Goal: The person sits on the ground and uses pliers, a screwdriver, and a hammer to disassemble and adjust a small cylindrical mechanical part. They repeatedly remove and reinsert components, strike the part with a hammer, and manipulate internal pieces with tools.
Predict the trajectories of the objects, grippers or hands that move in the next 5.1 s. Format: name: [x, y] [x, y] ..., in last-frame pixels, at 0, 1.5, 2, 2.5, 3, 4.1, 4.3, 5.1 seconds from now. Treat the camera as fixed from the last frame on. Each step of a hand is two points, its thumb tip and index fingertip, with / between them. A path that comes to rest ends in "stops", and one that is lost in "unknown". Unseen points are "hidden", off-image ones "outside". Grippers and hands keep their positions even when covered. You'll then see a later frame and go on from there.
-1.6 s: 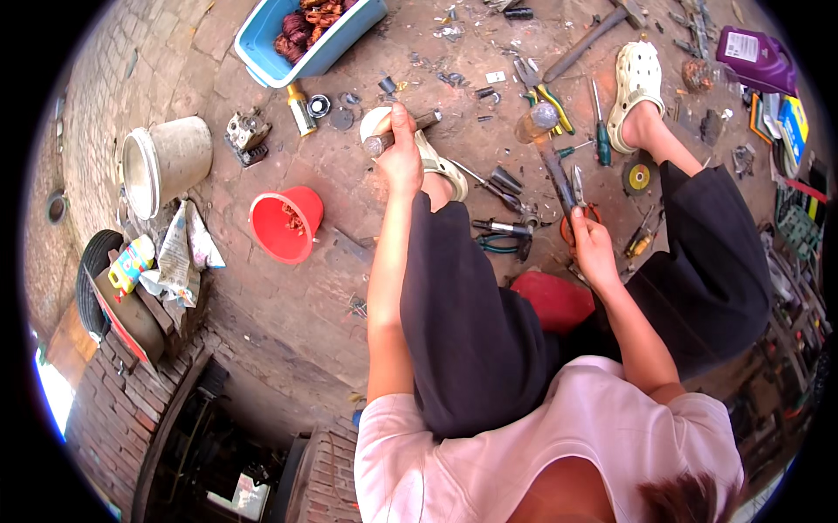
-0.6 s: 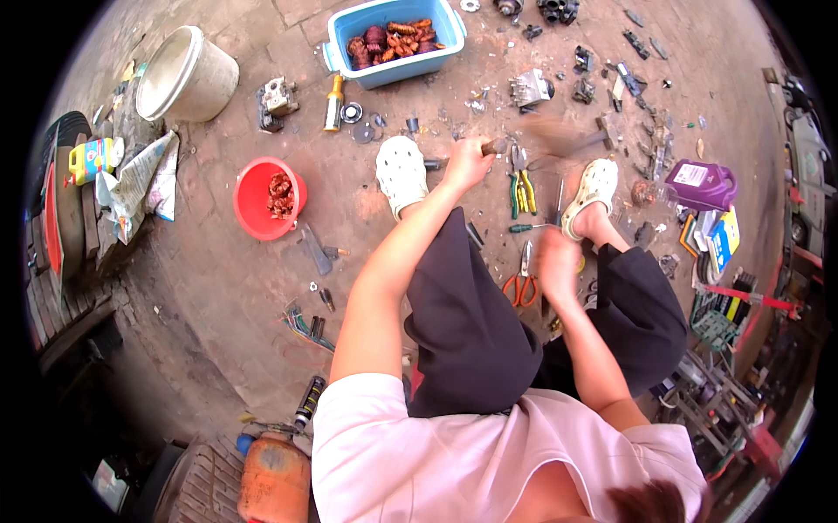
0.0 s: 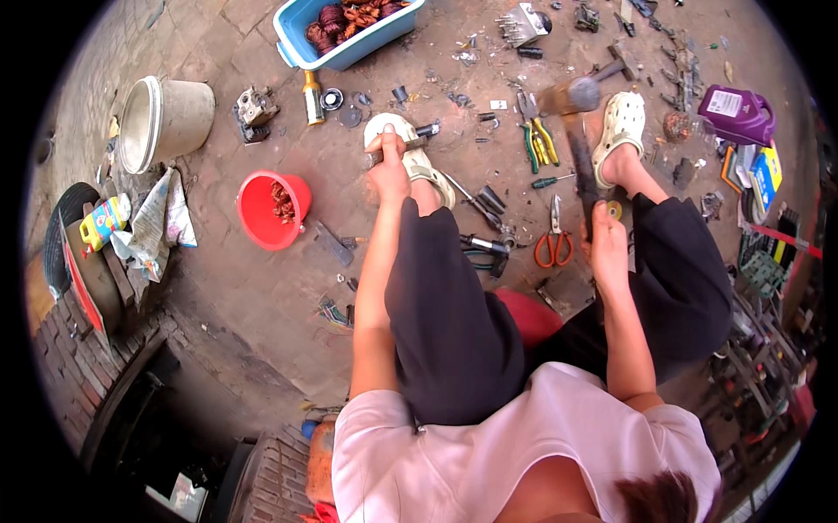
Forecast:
short hammer with dark handle: [580, 150] [669, 147] [590, 153] [527, 187] [509, 197] hidden hidden [533, 207]
long steel chisel: [395, 150] [474, 88] [393, 131] [391, 137] [434, 155] hidden hidden hidden
black cylindrical part with silver end: [427, 129] [427, 129] [427, 129] [427, 129] [427, 129] [554, 201] [600, 305] [600, 327]
left hand: [387, 125]/[392, 155] [482, 79]/[472, 95] [381, 106]/[395, 134] [405, 111]/[410, 136] [441, 140]/[433, 147] [549, 244]/[592, 205] [575, 364]/[644, 361] [600, 378]/[625, 368]
right hand: [600, 202]/[587, 237] [636, 213]/[599, 206] [597, 196]/[586, 231] [537, 216]/[543, 240] [513, 222]/[526, 234] [584, 281]/[617, 222] [617, 404]/[670, 377] [638, 385]/[645, 355]

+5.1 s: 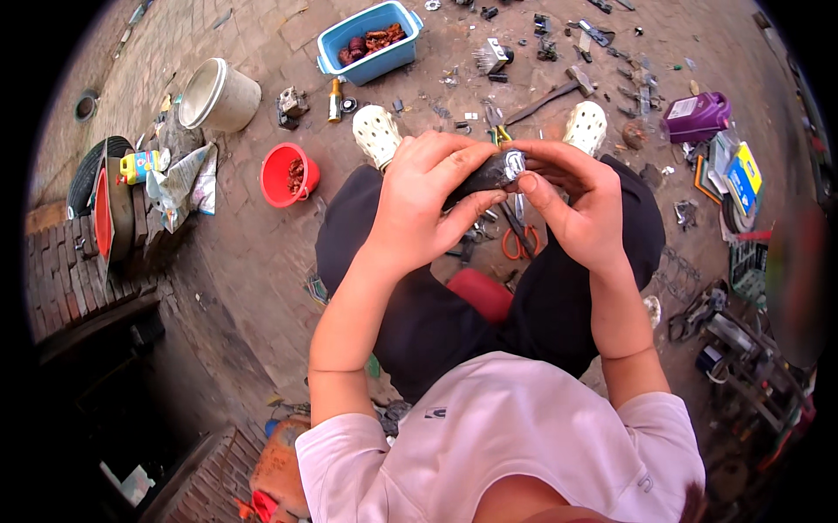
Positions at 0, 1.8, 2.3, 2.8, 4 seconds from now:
black cylindrical part with silver end: [495, 171] [476, 198] [468, 188] [459, 146] [464, 146]
small green-handled screwdriver: [514, 172] [514, 172] [496, 195] [489, 147] hidden
left hand: [495, 199]/[493, 150] [482, 209]/[474, 207] [474, 202]/[462, 195] [465, 162]/[456, 153] [464, 166]/[456, 158]
right hand: [520, 178]/[513, 146] [512, 181]/[514, 195] [509, 206]/[510, 212] [489, 156]/[490, 152] [476, 150]/[479, 161]

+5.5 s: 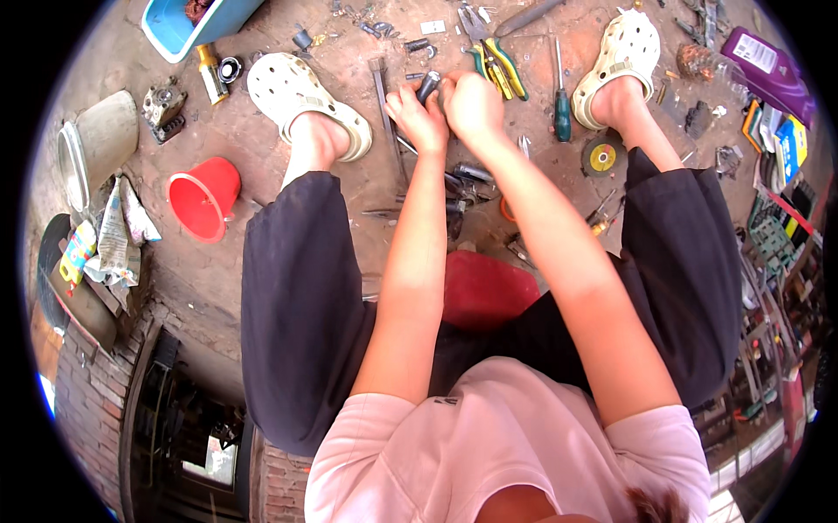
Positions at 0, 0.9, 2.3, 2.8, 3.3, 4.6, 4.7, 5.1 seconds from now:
black cylindrical part with silver end: [427, 86] [453, 91] [493, 467] [494, 473] [491, 478] [444, 476] [438, 474] [448, 477]
small green-handled screwdriver: hidden [507, 159] [553, 498] [561, 499] [555, 484] [521, 486] [514, 481] [514, 478]
left hand: [431, 93]/[419, 87] [478, 89]/[463, 93] [522, 472]/[514, 459] [524, 481]/[527, 459] [519, 485]/[521, 465] [490, 488]/[440, 461] [479, 490]/[446, 455] [494, 496]/[458, 450]
right hand: [444, 84]/[448, 87] [493, 148]/[486, 125] [512, 515]/[519, 499] [522, 521]/[518, 502] [518, 507]/[516, 486] [508, 489]/[510, 500] [500, 483]/[505, 495] [501, 491]/[508, 492]

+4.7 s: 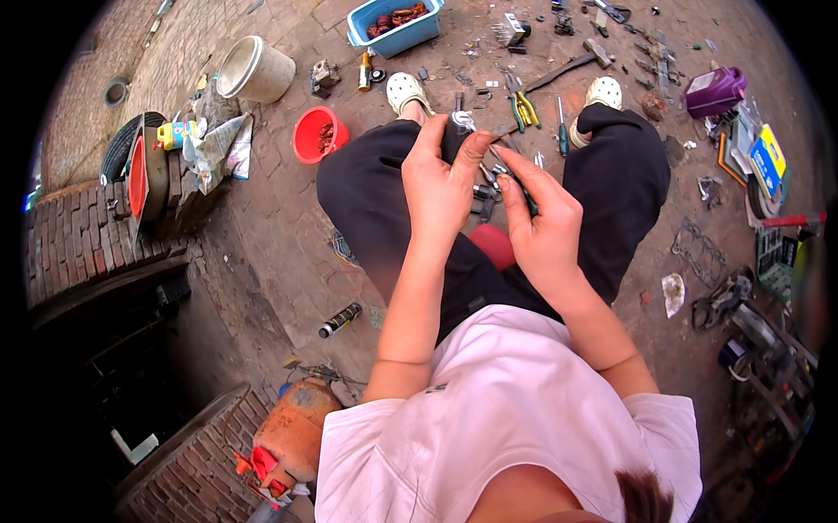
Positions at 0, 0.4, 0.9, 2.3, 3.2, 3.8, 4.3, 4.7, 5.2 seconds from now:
black cylindrical part with silver end: [457, 133] [464, 125] [499, 133] [423, 138] [403, 102] [410, 105] [428, 105] [434, 125] [461, 148]
small green-handled screwdriver: [516, 182] [514, 166] [514, 128] [533, 149] hidden hidden hidden hidden hidden
large green and yellow pliers: [516, 105] [516, 105] [516, 105] [516, 105] [514, 97] [526, 124] [532, 136] [514, 147] [523, 194]
small yellow-handled pliers: [526, 107] [526, 107] [526, 107] [526, 107] [522, 100] [533, 129] [529, 151] [466, 163] hidden
left hand: [484, 129]/[465, 126] [494, 120]/[473, 131] [521, 136]/[500, 137] [440, 134]/[443, 143] [422, 99]/[421, 104] [431, 103]/[428, 106] [448, 105]/[445, 107] [455, 134]/[453, 113] [484, 159]/[473, 138]
right hand: [503, 180]/[505, 150] [503, 161]/[506, 135] [528, 123]/[511, 107] [526, 153]/[525, 149] [516, 123]/[530, 110] [523, 121]/[530, 133] [532, 136]/[529, 149] [528, 183]/[516, 172] [527, 241]/[538, 234]

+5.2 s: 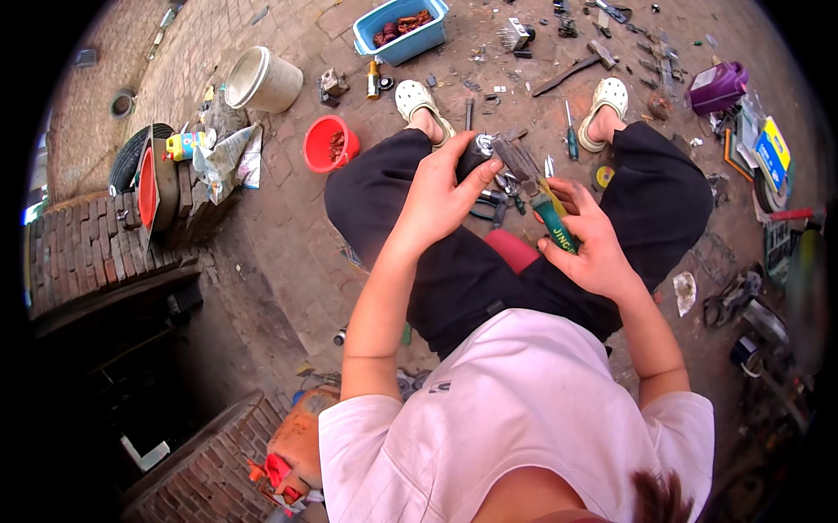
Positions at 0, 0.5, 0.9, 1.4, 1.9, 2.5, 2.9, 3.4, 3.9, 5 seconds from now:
black cylindrical part with silver end: [475, 153] [479, 175] [478, 171] [478, 202] [479, 183] [479, 180] [481, 188] [482, 190] [480, 222] [442, 173]
large green and yellow pliers: [540, 196] [548, 214] [553, 223] [565, 251] [562, 243] [560, 238] [553, 247] [552, 248] [575, 271] [569, 233]
left hand: [498, 164]/[487, 143] [482, 189]/[480, 161] [474, 178]/[465, 161] [471, 215]/[469, 197] [458, 185]/[459, 171] [458, 185]/[455, 172] [455, 194]/[453, 183] [475, 181]/[459, 177] [466, 222]/[474, 213] [459, 163]/[432, 167]
right hand: [542, 244]/[553, 236] [564, 251]/[574, 240] [571, 262]/[566, 253] [598, 295]/[591, 293] [590, 291]/[552, 266] [584, 284]/[552, 261] [563, 281]/[554, 280] [562, 289]/[559, 288] [608, 308]/[595, 286] [595, 277]/[567, 263]

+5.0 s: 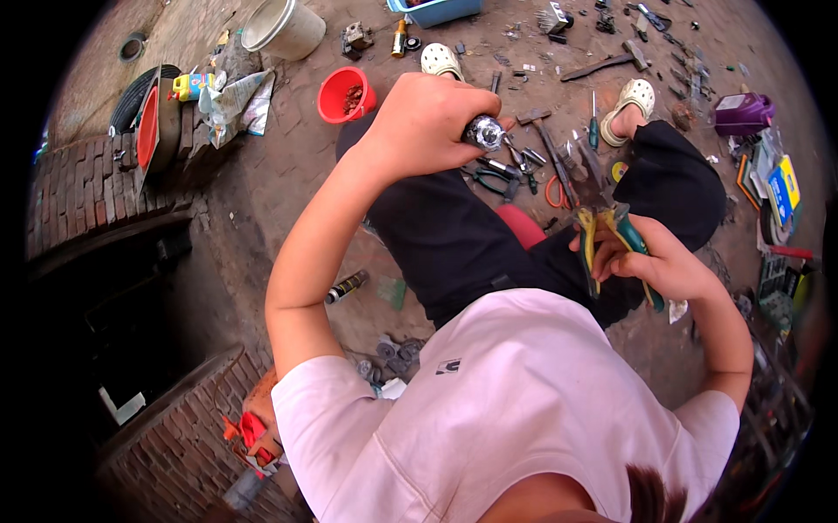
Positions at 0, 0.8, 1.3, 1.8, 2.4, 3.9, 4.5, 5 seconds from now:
black cylindrical part with silver end: [482, 132] [513, 154] [511, 155] [500, 170] [500, 166] [480, 174] [504, 192] [515, 206]
large green and yellow pliers: [602, 216] [581, 208] [579, 205] [565, 211] [570, 229] [607, 193] stops
left hand: [500, 125]/[474, 123] [478, 155]/[479, 141] [480, 151]/[476, 142] [476, 161]/[474, 159] [492, 163]/[502, 152] [557, 198]/[528, 190] [567, 207]/[534, 194] [571, 217]/[541, 197]
right hand: [618, 265]/[592, 246] [597, 253]/[595, 215] [592, 237]/[593, 201] [579, 241]/[578, 208] [581, 261]/[573, 232] [583, 234]/[581, 208] [585, 216]/[581, 203] [586, 207]/[580, 196]

